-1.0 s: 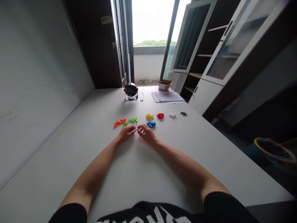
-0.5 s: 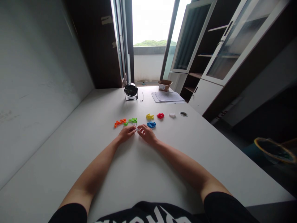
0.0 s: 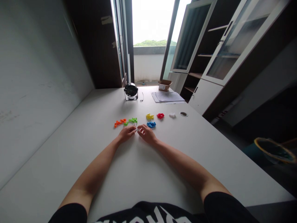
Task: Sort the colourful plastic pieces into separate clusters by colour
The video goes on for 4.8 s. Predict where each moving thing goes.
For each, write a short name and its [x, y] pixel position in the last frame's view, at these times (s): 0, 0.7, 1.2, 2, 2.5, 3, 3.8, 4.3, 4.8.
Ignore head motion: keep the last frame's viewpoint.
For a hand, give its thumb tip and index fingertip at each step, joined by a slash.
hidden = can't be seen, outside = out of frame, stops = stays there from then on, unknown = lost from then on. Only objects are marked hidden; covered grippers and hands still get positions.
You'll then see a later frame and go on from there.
small white plastic piece: [136, 129] [137, 130] [137, 130] [137, 130] [137, 130] [137, 130] [137, 129] [138, 130] [163, 111]
right hand: [138, 131]/[138, 130] [138, 132]/[138, 130] [138, 131]/[138, 130] [138, 132]/[138, 130] [138, 132]/[138, 130] [138, 132]/[138, 130] [139, 131]/[137, 130] [139, 131]/[138, 130] [165, 113]/[165, 110]

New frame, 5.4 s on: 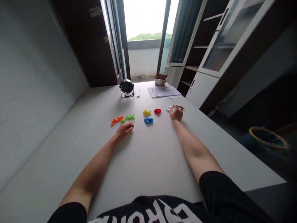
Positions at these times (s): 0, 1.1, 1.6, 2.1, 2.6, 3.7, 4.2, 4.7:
small white plastic piece: [132, 121] [131, 122] [132, 124] stops
right hand: [172, 110]/[173, 106] [170, 108]/[168, 107] [137, 124]/[136, 124] [136, 129]/[133, 126] [136, 129]/[134, 127] [135, 128]/[133, 124] [135, 128]/[133, 125] [134, 128]/[135, 128]

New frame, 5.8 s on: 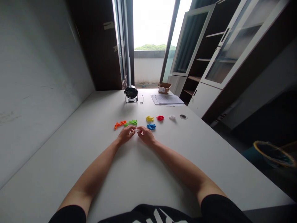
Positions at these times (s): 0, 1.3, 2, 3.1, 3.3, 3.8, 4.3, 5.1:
left hand: [135, 132]/[136, 130] [134, 131]/[136, 130] [135, 132]/[134, 133] [135, 130]/[133, 136] [135, 130]/[133, 136] [134, 131]/[133, 136] [134, 130]/[135, 135] [134, 130]/[134, 133]

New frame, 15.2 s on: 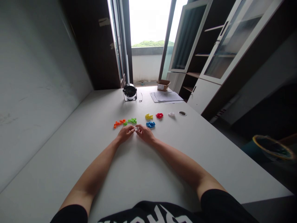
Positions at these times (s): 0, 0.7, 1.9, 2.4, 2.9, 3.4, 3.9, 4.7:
right hand: [136, 131]/[136, 127] [138, 131]/[136, 127] [137, 131]/[137, 128] [137, 132]/[135, 128] [136, 132]/[135, 130] [138, 136]/[136, 135] [137, 137]/[134, 136] [138, 131]/[137, 130]

